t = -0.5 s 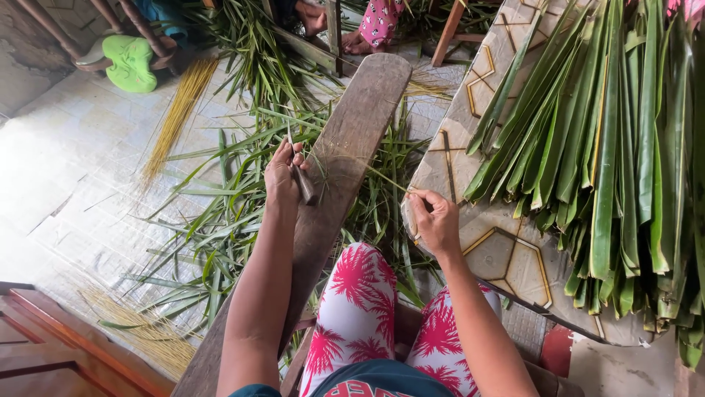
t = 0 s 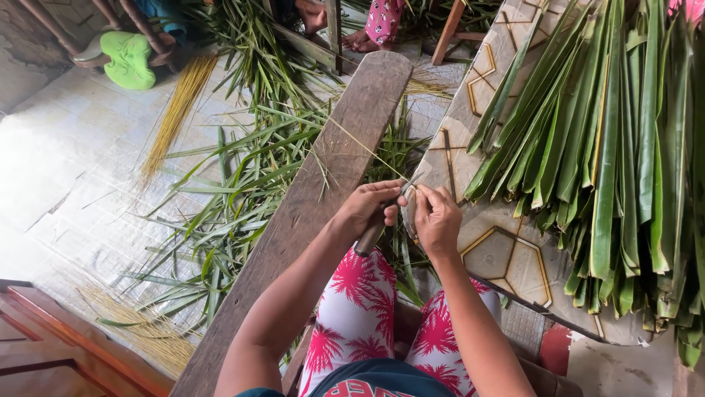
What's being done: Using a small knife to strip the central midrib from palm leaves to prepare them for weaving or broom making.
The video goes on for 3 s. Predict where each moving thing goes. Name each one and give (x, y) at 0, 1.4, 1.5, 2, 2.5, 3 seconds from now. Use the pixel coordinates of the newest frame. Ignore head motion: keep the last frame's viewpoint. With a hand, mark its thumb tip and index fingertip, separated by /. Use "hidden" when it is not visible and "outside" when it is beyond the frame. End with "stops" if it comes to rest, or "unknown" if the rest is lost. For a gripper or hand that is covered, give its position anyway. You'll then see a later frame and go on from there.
small knife with wooden handle: (384, 213) (376, 202) (363, 197) (344, 192) (356, 195) (362, 197)
thin palm leaf midrib: (357, 141) (354, 145) (356, 146) (353, 149) (354, 146) (365, 128)
left hand: (395, 188)/(401, 180) (384, 179)/(389, 173) (369, 169)/(372, 162) (354, 160)/(359, 156) (365, 167)/(370, 160) (369, 165)/(374, 156)

